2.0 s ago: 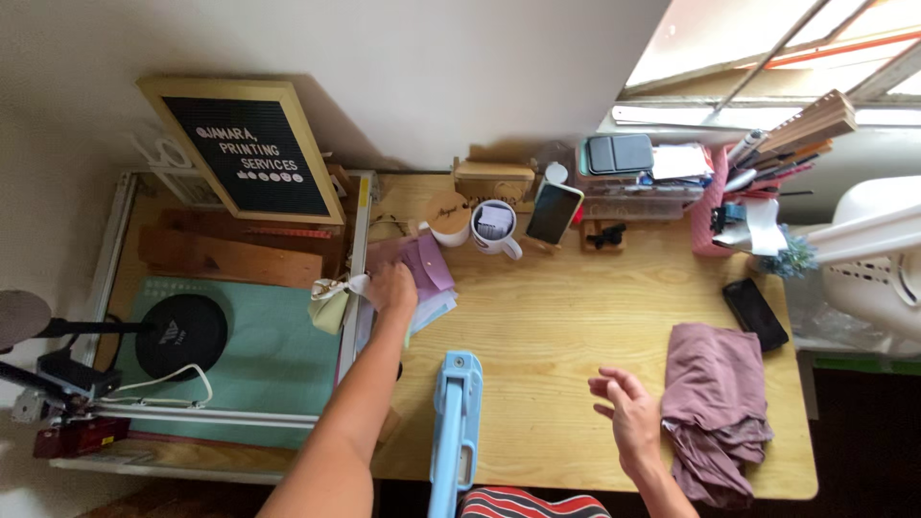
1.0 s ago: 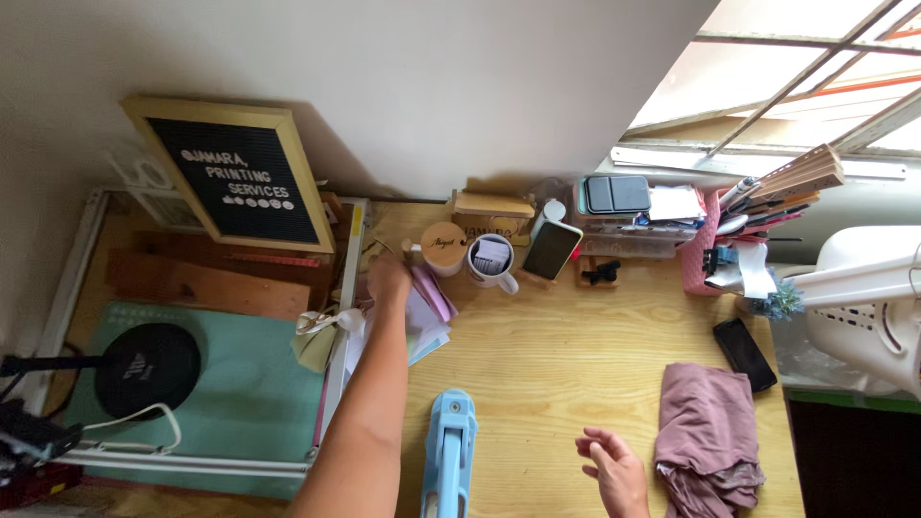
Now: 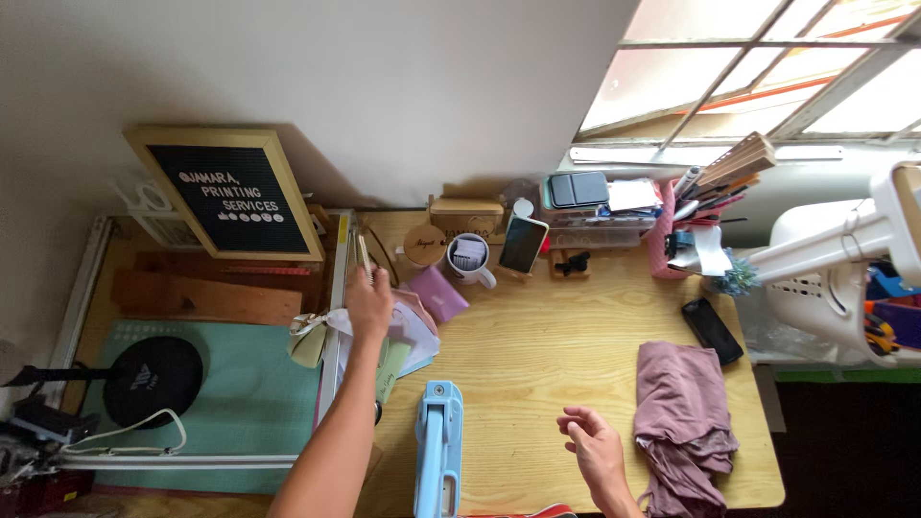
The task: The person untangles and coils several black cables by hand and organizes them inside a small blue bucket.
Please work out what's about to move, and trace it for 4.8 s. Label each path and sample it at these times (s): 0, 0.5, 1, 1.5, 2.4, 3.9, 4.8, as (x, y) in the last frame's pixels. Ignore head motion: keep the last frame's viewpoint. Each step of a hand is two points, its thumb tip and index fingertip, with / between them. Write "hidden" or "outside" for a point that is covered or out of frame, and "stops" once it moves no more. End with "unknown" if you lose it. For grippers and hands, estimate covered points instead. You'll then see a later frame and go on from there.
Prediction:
thin headbands (pearl and wavy black): (373, 255) (352, 230) (688, 458) (769, 507) outside outside outside
left hand: (381, 270)/(377, 271) (349, 244)/(350, 248) (644, 390)/(644, 391) (695, 483)/(724, 458) (731, 387)/(725, 367) outside outside
right hand: (571, 426)/(565, 413) (560, 432)/(556, 408) outside/(660, 476) (754, 514)/(735, 499) outside outside outside

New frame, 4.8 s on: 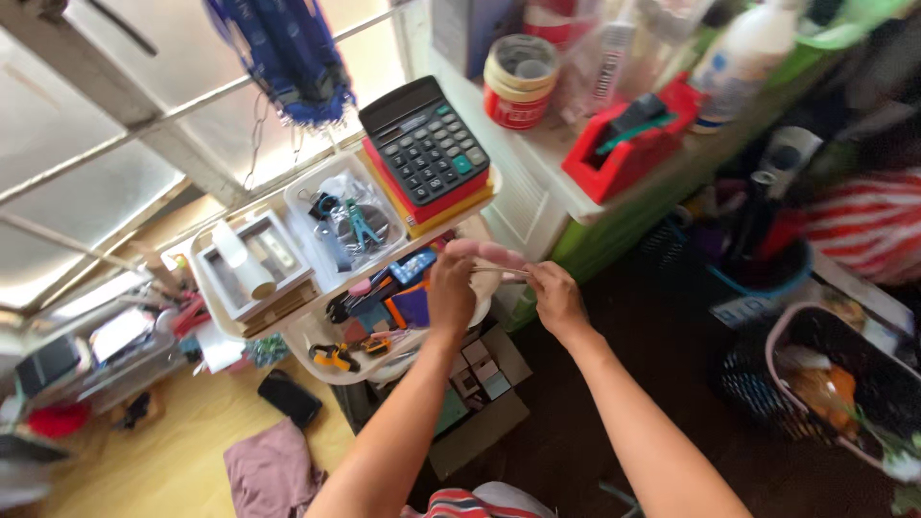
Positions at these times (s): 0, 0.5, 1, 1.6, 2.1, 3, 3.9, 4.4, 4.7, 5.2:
thin headbands (pearl and wavy black): (499, 270) (505, 271) (507, 289) (472, 303) stops
mauve cloth: (273, 472) (273, 472) (273, 472) (292, 493) (160, 512) outside (255, 406) (308, 400) (360, 462) (351, 514)
black smartphone: (289, 397) (289, 397) (289, 397) (289, 397) (289, 397) (334, 416) (476, 517) outside (395, 467) (382, 450)
left hand: (466, 273)/(474, 258) (491, 292)/(488, 265) (345, 427)/(353, 413) (308, 489)/(275, 473) (179, 506)/(172, 491) outside (247, 379)/(237, 372) (331, 389)/(319, 375) (364, 467)/(381, 453) outside/(368, 514)
right hand: (529, 280)/(522, 270) (540, 284)/(548, 279) (537, 292)/(550, 289) (554, 338)/(552, 326) (350, 434)/(339, 416) (353, 438)/(363, 396) outside/(500, 511) outside (389, 508)/(412, 459) (380, 492)/(399, 446)

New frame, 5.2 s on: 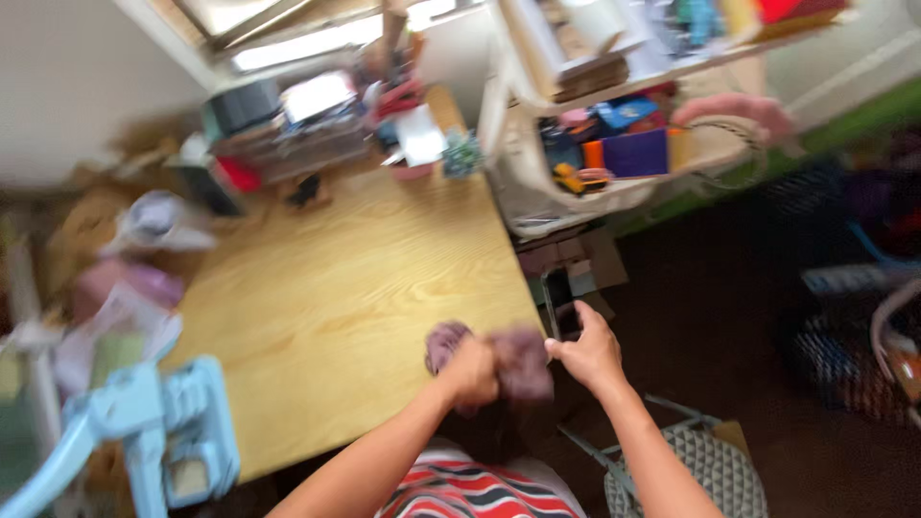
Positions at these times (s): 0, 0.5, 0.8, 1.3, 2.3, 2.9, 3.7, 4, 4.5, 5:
mauve cloth: (492, 361) (380, 363) (361, 486) outside (179, 349) (259, 429) (211, 369) (327, 322) (193, 349) (321, 407)
black smartphone: (560, 305) (509, 283) (503, 275) (509, 284) stops
light blue lever punch: (161, 429) (161, 429) (161, 429) (161, 429) (204, 401) (308, 334) (320, 362) (320, 432) (324, 362) (354, 283)
left hand: (490, 380)/(513, 365) (387, 377)/(374, 351) (352, 494)/(364, 462) outside/(101, 510) (129, 379)/(82, 350) (202, 403)/(205, 385) (181, 397)/(186, 353) (351, 346)/(362, 327) (154, 328)/(158, 301) (285, 389)/(296, 361)
right hand: (549, 344)/(571, 307) (517, 319)/(527, 283) (505, 318)/(525, 277) (345, 368)/(348, 350) (228, 408)/(218, 398) (321, 357)/(331, 345) (378, 373)/(335, 354) (376, 389)/(331, 388) (351, 385)/(341, 362) (356, 313)/(368, 313)

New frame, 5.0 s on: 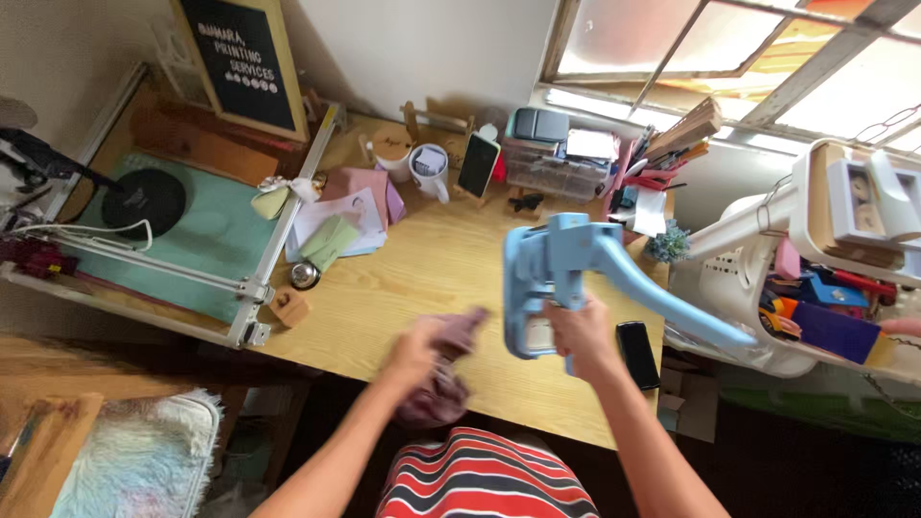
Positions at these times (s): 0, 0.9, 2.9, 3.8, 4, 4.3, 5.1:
mauve cloth: (439, 371) (492, 373) (416, 337) (467, 341) (467, 341) (467, 341) hidden
light blue lever punch: (554, 281) (685, 469) (550, 386) (598, 432) (582, 421) (487, 390) outside
left hand: (435, 340)/(451, 323) (498, 397)/(524, 385) (432, 346)/(431, 332) (419, 374)/(421, 354) (476, 358)/(474, 320) (405, 418)/(378, 362) outside
right hand: (542, 305)/(553, 309) (658, 496)/(668, 496) (558, 423)/(560, 387) (573, 464)/(575, 426) (564, 456)/(565, 420) (500, 425)/(500, 397) outside

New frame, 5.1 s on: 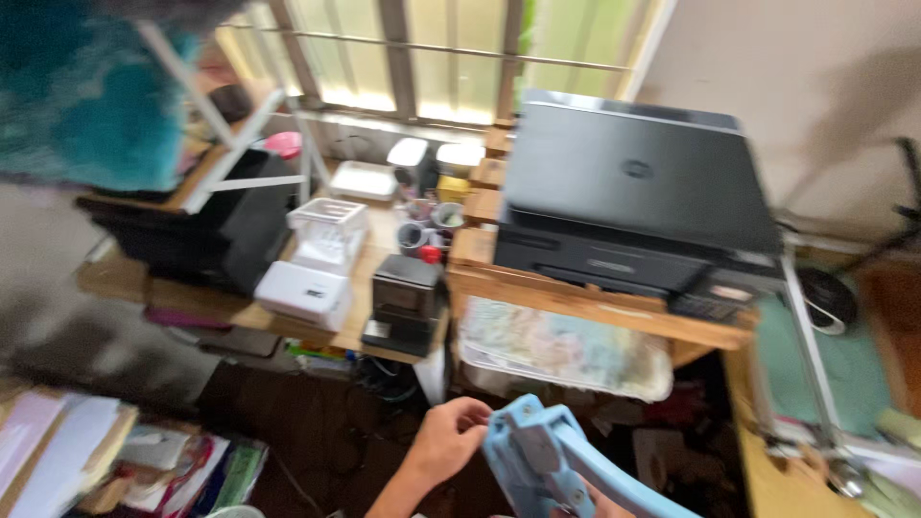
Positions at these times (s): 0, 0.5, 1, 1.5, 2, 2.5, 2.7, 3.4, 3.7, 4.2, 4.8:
light blue lever punch: (544, 460) (342, 270) (322, 93) (338, 141) (329, 168) (320, 179) (312, 172) (326, 190) (320, 180) (344, 167) (344, 167)
left hand: (486, 428)/(489, 416) (264, 415)/(262, 401) (284, 367)/(285, 353) (287, 439)/(281, 423) (257, 449)/(254, 437) (241, 449)/(237, 438) (238, 446)/(237, 433) (232, 426)/(234, 413) (233, 361)/(237, 351) (260, 301)/(254, 291) (399, 333)/(402, 317)
right hand: (557, 508)/(559, 468) (392, 319)/(392, 297) (359, 129)/(350, 119) (377, 165)/(372, 155) (363, 189)/(358, 179) (351, 196)/(345, 194) (344, 194)/(337, 190) (353, 208)/(352, 206) (357, 197)/(358, 169) (327, 326)/(341, 301) (469, 347)/(478, 328)

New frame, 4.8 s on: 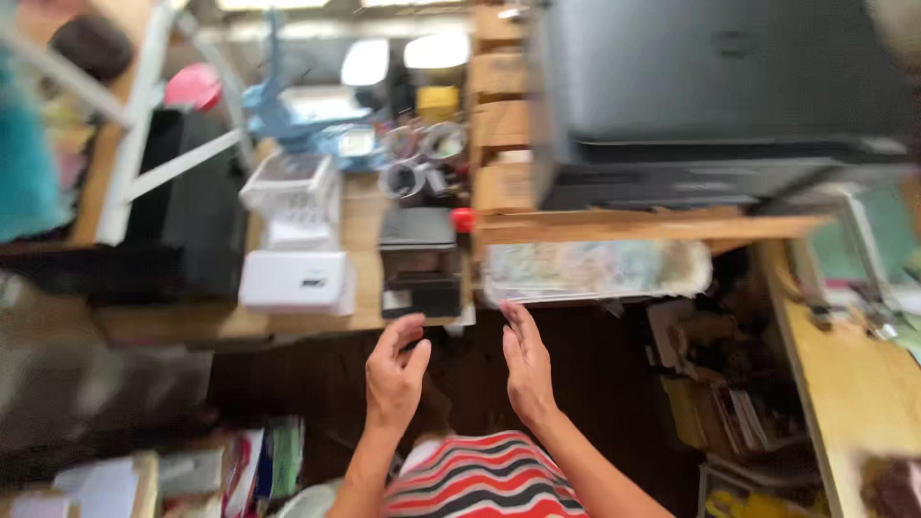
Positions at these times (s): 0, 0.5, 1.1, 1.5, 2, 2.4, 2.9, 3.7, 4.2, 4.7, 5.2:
black cable: (481, 100) (481, 100) (469, 105) (480, 231) (491, 301) (551, 319) (486, 376) (601, 399) (689, 338) (526, 394) (606, 363)
left hand: (424, 342)/(419, 319) (427, 235)/(433, 231) (466, 141)/(464, 139) (509, 147)/(509, 136) (488, 356)/(504, 353) (373, 390)/(375, 396) (459, 322)/(456, 330) (535, 378)/(528, 377) (492, 395)/(494, 405) (481, 335)/(494, 347) (524, 377)/(515, 348)
right hand: (507, 332)/(506, 304) (628, 404)/(632, 376) (589, 375)/(601, 353) (514, 318)/(532, 286) (520, 259)/(520, 233) (599, 237)/(600, 212) (450, 350)/(431, 344) (607, 263)/(584, 291) (867, 125)/(856, 188) (490, 328)/(492, 355) (552, 281)/(532, 298)

